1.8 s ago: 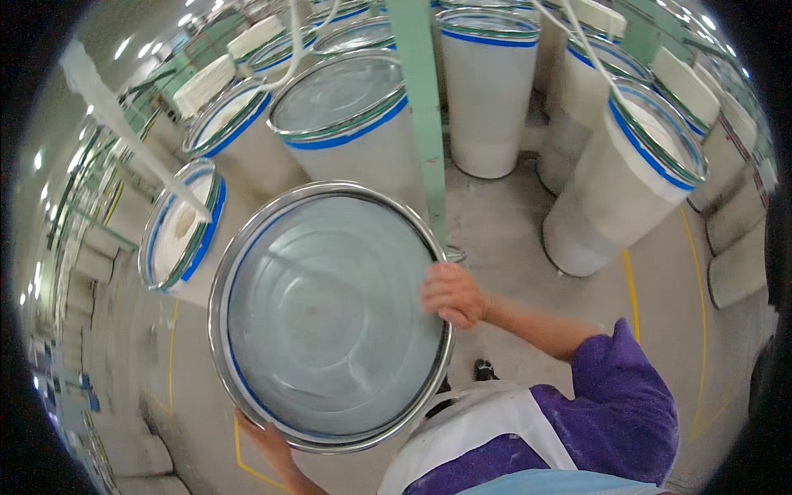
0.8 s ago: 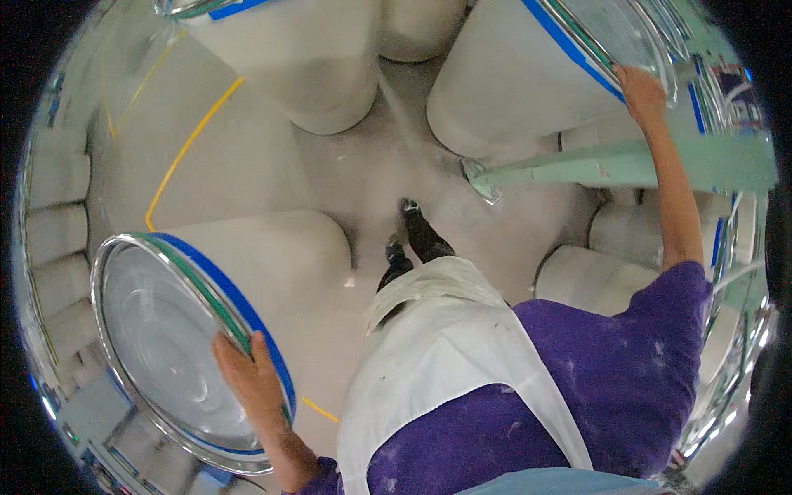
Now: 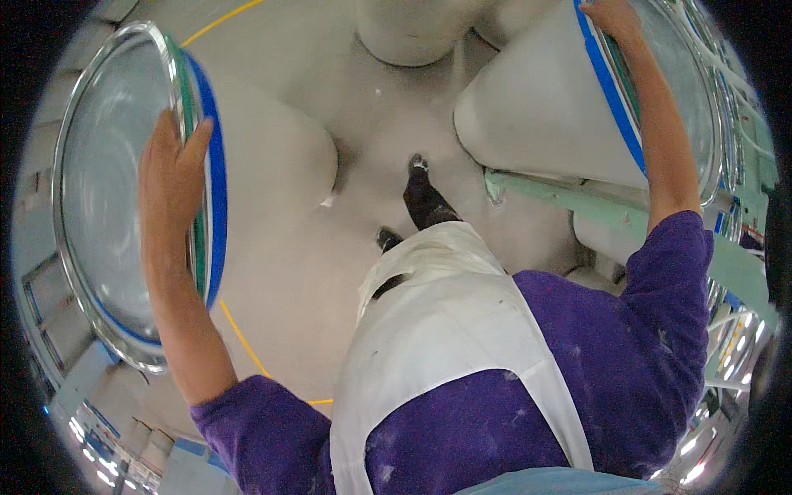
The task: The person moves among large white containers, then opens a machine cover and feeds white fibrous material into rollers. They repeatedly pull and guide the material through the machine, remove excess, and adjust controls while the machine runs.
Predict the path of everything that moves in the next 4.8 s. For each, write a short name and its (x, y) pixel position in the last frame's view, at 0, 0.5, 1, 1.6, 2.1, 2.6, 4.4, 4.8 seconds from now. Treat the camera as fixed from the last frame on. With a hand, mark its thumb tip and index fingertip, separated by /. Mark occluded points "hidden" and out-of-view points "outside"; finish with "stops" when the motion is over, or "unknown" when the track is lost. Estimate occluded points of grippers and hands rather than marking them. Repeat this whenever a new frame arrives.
empty white can with blue band: (192, 186) (180, 256) (143, 256) (103, 233) (74, 209) (78, 198) hidden hidden
empty white can with blue band: (582, 105) (494, 180) (449, 198) (209, 110) (141, 45) (151, 40) outside hidden
left hand: (201, 124)/(168, 113) (180, 143)/(164, 134) (146, 137)/(155, 136) (106, 122)/(101, 110) (83, 111)/(84, 114) (67, 116)/(68, 120) (456, 165)/(448, 148) (593, 219)/(588, 212)
right hand: (591, 11)/(601, 11) (582, 250)/(594, 232) (580, 312)/(580, 311) (455, 142)/(442, 135) outside outside (571, 176)/(569, 175) (630, 292)/(632, 287)

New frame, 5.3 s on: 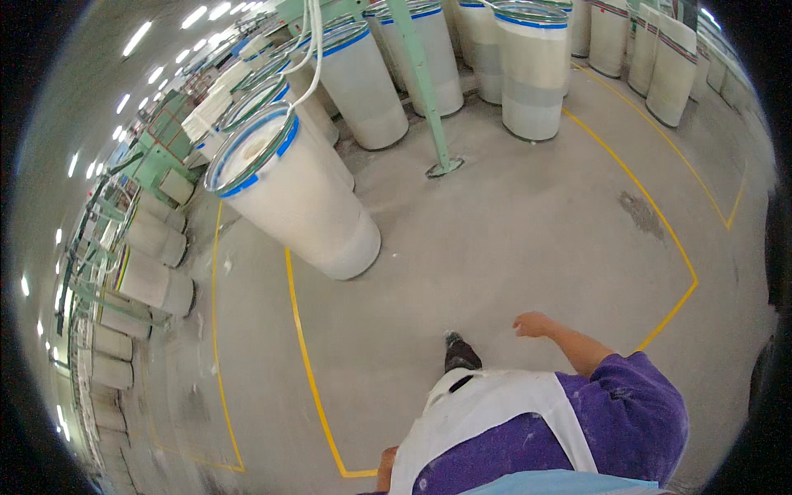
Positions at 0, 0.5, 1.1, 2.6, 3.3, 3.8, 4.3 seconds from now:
empty white can with blue band: (359, 87) (359, 87) (359, 87) (337, 92) (335, 101) (319, 113) (313, 128)
empty white can with blue band: (427, 59) (427, 59) (427, 59) (395, 11) outside (368, 2) (341, 13)
left hand: (400, 447)/(397, 446) (375, 280)/(375, 276) (366, 174)/(365, 176) (320, 59)/(317, 55) (379, 28)/(373, 30) (364, 30)/(361, 32) (353, 36)/(351, 39)
right hand: (517, 336)/(516, 328) (547, 309)/(549, 308) (400, 108)/(400, 107) (384, 20)/(384, 19) (399, 16)/(397, 17) (383, 21)/(378, 22) (358, 29)/(353, 32)

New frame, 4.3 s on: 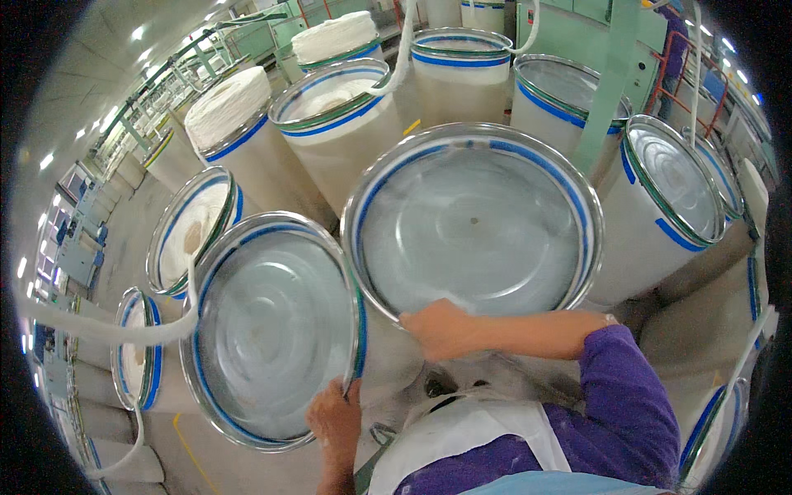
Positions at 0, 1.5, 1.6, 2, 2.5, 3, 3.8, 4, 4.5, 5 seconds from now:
empty white can with blue band: (473, 229) (391, 103) (391, 103) hidden hidden hidden hidden hidden hidden hidden
white can partly filled with coiled sliver: (460, 77) (460, 77) (458, 73) (458, 72) (477, 62) (488, 60) hidden hidden hidden hidden
left hand: (355, 386)/(340, 390) (423, 106)/(420, 105) (422, 96)/(419, 95) (407, 89)/(408, 93) (399, 110)/(396, 115) (384, 112)/(381, 118) (370, 78)/(369, 82) (367, 62)/(366, 65) (376, 53)/(375, 55) (357, 41)/(356, 42)
right hand: (430, 344)/(420, 328) (420, 68)/(415, 66) (420, 63)/(414, 60) (413, 62)/(410, 63) (424, 42)/(417, 42) (443, 29)/(441, 26) (419, 33)/(420, 34) (444, 51)/(448, 54) (413, 32)/(415, 33) (375, 6)/(374, 8)

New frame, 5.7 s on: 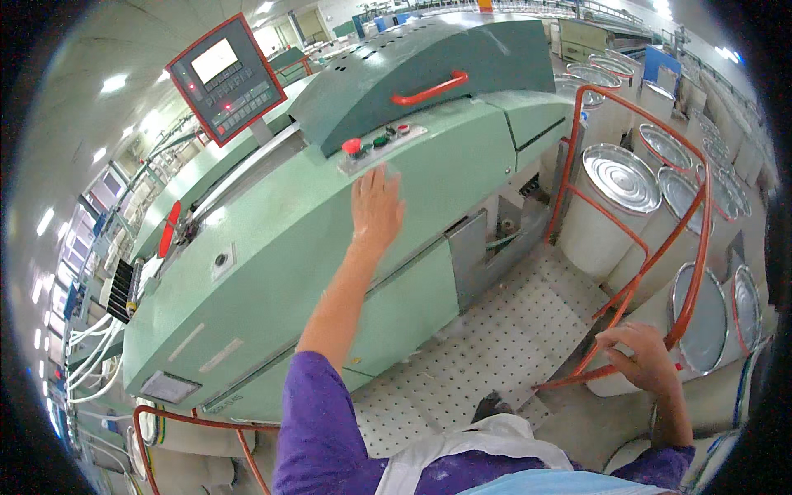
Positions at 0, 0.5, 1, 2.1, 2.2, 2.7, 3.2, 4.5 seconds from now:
dark green machine cover with red handle: (421, 80) (421, 80) (421, 80) (377, 39) (376, 32) (486, 7) (513, 24) (471, 19)
left hand: (401, 201)/(395, 175) (400, 176)/(387, 159) (406, 123)/(405, 115) (422, 55)/(420, 49) (425, 39)/(422, 32) unknown
right hand: (607, 356)/(604, 341) (596, 198)/(590, 190) (449, 102)/(437, 94) (456, 54)/(453, 70) (459, 39)/(455, 53) (515, 33)/(507, 33) (603, 74)/(603, 70) outside

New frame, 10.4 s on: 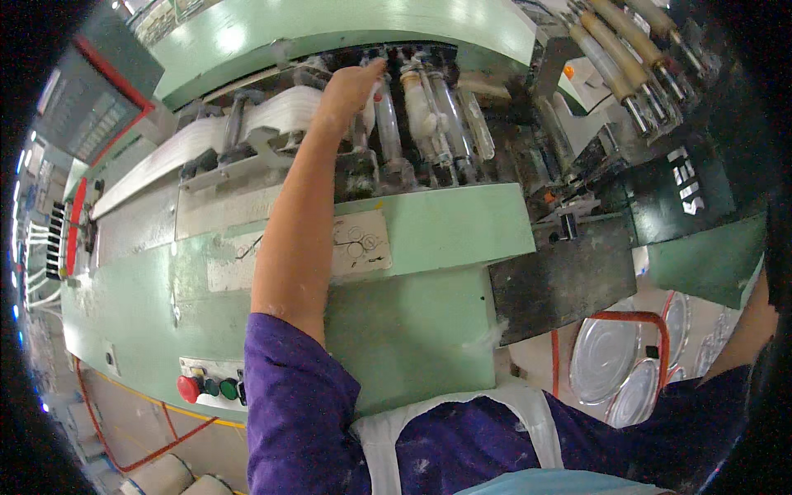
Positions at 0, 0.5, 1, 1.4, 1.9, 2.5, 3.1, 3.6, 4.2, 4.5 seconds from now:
band of white fibre sliver: (210, 136) (204, 136) (206, 133) (204, 134) (203, 134) (205, 135) (210, 127) (208, 128) (200, 120) (200, 126)
left hand: (378, 66)/(374, 81) (370, 88)/(370, 82) (370, 82)/(369, 78) (365, 84)/(362, 80) (361, 84)/(362, 78) (361, 79)/(363, 74) (356, 78)/(352, 71) (352, 78)/(350, 72) (339, 67)/(339, 57) (345, 72)/(344, 64)

